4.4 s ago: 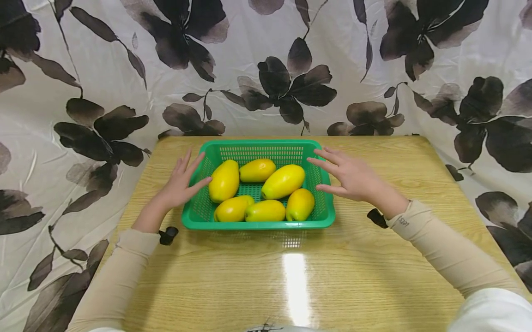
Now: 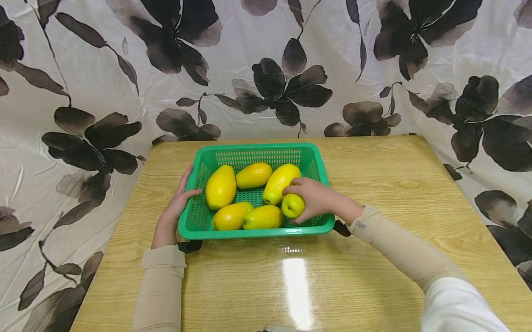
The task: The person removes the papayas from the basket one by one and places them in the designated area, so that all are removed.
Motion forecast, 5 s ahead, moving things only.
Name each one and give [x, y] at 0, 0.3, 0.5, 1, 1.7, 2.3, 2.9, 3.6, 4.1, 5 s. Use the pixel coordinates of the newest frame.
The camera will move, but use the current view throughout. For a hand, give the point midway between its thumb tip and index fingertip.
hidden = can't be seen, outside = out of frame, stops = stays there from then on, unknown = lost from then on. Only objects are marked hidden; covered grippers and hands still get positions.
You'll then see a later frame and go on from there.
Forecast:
small yellow papaya: [294, 205] [299, 200] [303, 198] [317, 188] [341, 176] [350, 173] [342, 178] [341, 182] [339, 184] [334, 184]
right hand: [280, 208] [282, 204] [286, 201] [297, 191] [322, 176] [331, 172] [325, 178] [324, 182] [326, 184] [335, 170]

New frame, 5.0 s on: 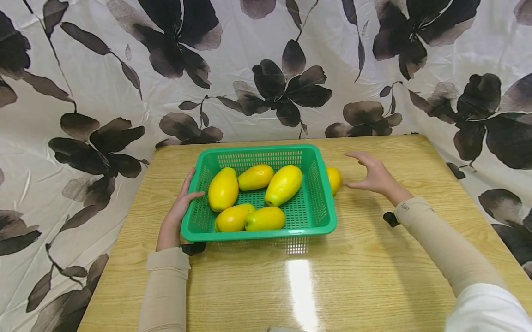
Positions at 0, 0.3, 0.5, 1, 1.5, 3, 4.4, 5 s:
large yellow papaya: [283, 185] [283, 185] [283, 185] [283, 185] [283, 185] [282, 188] [282, 190] [292, 179]
right hand: [336, 170] [327, 168] [321, 168] [308, 169] [291, 172] [271, 193] [273, 189] [283, 178]

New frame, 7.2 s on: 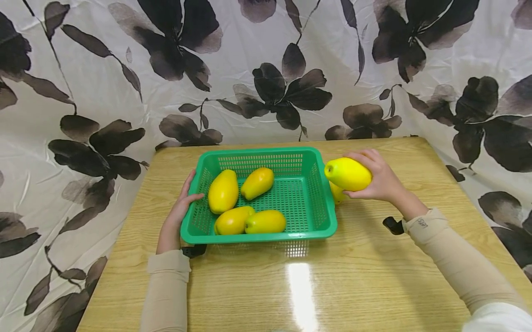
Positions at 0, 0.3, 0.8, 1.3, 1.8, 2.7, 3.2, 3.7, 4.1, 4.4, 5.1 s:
large yellow papaya: [348, 174] [354, 175] [357, 177] [354, 177] [354, 181] [352, 182] [355, 184] stops
right hand: [337, 175] [343, 175] [345, 178] [344, 178] [344, 181] [343, 183] [343, 179] [347, 173] [340, 166] [331, 161] [305, 152]

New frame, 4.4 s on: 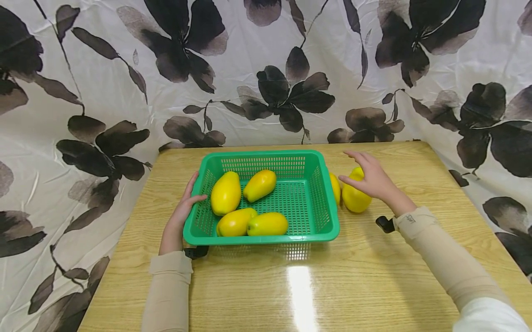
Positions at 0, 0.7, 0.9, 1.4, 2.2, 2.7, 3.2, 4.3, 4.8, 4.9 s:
right hand: [333, 164] [308, 155] [300, 154] [274, 153] [247, 164] [241, 171] [237, 177] [240, 195] stops

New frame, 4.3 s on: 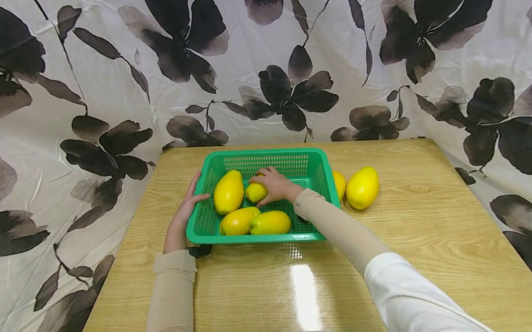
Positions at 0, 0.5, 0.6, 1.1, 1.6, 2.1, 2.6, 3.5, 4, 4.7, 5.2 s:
orange-tinged yellow papaya: [258, 190] [258, 192] [258, 192] [260, 188] [260, 181] [274, 170] [295, 164] [327, 157] [348, 158] [379, 165] [397, 172]
right hand: [245, 194] [246, 196] [246, 196] [247, 193] [248, 187] [260, 176] [280, 170] [310, 162] [331, 163] [359, 168] [377, 175]

